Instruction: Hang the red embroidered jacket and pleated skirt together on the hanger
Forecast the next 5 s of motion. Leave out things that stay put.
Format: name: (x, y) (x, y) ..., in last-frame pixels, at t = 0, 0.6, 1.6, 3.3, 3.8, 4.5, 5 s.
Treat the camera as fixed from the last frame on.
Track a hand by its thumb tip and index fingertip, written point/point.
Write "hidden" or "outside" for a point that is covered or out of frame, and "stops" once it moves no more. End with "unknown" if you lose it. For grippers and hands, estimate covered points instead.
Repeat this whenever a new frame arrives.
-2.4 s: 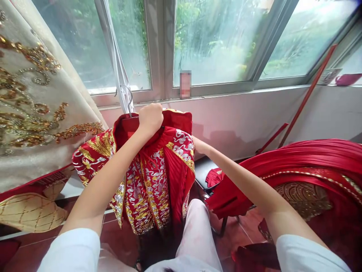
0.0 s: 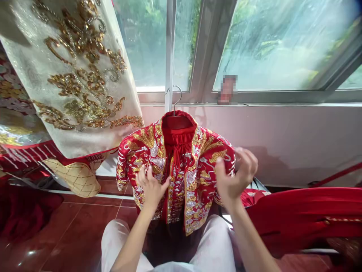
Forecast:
red jacket with gold and silver embroidery: (178, 170) (169, 172) (173, 169) (170, 163) (171, 155) stops
left hand: (167, 174)/(148, 164) (170, 163)/(173, 159) (157, 118)/(156, 133) (153, 208)/(152, 209) (164, 231)/(164, 235) (174, 231)/(171, 233) (180, 232)/(177, 235)
right hand: (218, 157)/(233, 146) (184, 154)/(182, 154) (199, 124)/(200, 135) (184, 209)/(184, 211) (186, 219)/(185, 217) (195, 225)/(194, 224) (190, 232)/(191, 219)

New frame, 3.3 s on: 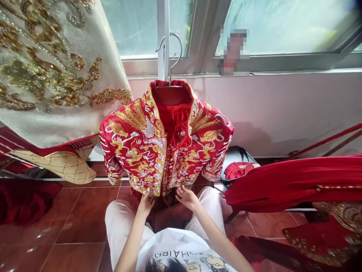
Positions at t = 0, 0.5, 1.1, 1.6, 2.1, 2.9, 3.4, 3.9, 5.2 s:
red jacket with gold and silver embroidery: (165, 144) (167, 135) stops
left hand: (151, 187)/(150, 188) (164, 206)/(164, 209) (173, 207)/(171, 208) (179, 207)/(176, 209) (180, 205)/(176, 210) (178, 208)/(172, 200) (178, 208)/(171, 200) (179, 211)/(174, 201) (173, 211)/(170, 201)
right hand: (181, 186)/(182, 187) (184, 194)/(183, 192) (192, 199)/(191, 197) (188, 206)/(189, 194) (184, 208)/(184, 198) (183, 208)/(186, 195) (182, 208)/(188, 195) (182, 203)/(185, 196) (179, 204)/(178, 206)

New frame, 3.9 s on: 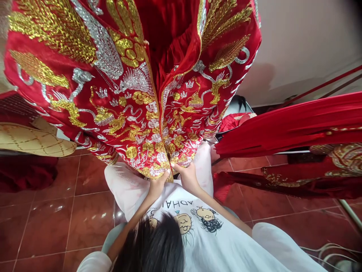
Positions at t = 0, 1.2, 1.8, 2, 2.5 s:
red jacket with gold and silver embroidery: (146, 87) (146, 86) (147, 91) (147, 102) (136, 107)
left hand: (170, 170)/(164, 162) (164, 171)/(161, 162) (159, 169)/(155, 164) (153, 158)/(152, 156) (152, 168)/(151, 171)
right hand: (172, 164)/(176, 156) (170, 164)/(169, 166) (160, 136)/(153, 135) (156, 108)/(155, 116) outside

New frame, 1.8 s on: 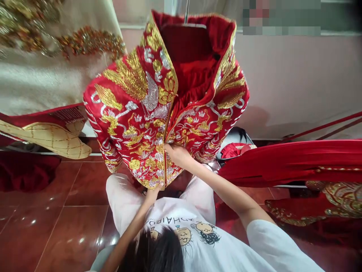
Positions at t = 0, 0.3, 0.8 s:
red jacket with gold and silver embroidery: (165, 113) (165, 122) (164, 126)
left hand: (164, 184)/(160, 178) (158, 173)/(158, 171) (161, 180)/(159, 183)
right hand: (171, 151)/(164, 150) (175, 128)/(172, 134) (239, 63)/(236, 56)

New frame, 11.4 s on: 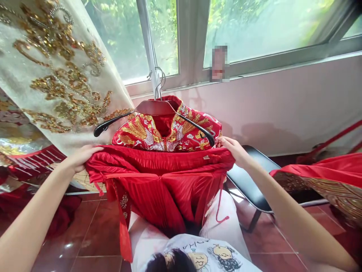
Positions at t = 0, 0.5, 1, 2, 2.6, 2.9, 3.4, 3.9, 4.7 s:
red pleated skirt with gold motifs: (167, 185) (167, 186) (161, 181) (176, 170) (168, 166) (167, 176) (168, 173) (155, 177) (165, 177)
right hand: (219, 142)/(218, 145) (209, 139)/(204, 126) (216, 138)/(209, 126) (229, 146)/(219, 124) (204, 113)/(194, 112) (192, 126)/(192, 124) (172, 108)/(164, 97) (169, 110)/(161, 102) (208, 115)/(216, 121)

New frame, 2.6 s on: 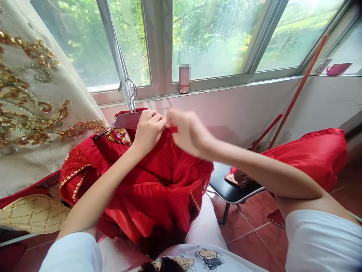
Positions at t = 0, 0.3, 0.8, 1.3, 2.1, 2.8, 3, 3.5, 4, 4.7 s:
red pleated skirt with gold motifs: (147, 185) (146, 195) (147, 192) (133, 202) (144, 196) (143, 188) (145, 193) (146, 187) (140, 185) (146, 183)
wood and metal hanger with black tips: (129, 121) (135, 121) (131, 122) (129, 123) (126, 120) (128, 121) (131, 124) (142, 121) (144, 121) (136, 119)
left hand: (168, 123)/(171, 121) (116, 132)/(112, 123) (75, 148)/(75, 156) (38, 128)/(34, 142) (156, 121)/(156, 119) (156, 122)/(159, 119) (92, 166)/(78, 149) (80, 172)/(79, 163) (43, 126)/(42, 142) (128, 182)/(116, 180)
right hand: (178, 127)/(169, 125) (168, 138)/(167, 136) (147, 121)/(138, 110) (144, 123)/(136, 115) (181, 127)/(189, 132) (167, 152)/(179, 157) (150, 133)/(148, 133) (106, 134)/(108, 135) (107, 130)/(110, 137) (177, 162)/(177, 163)

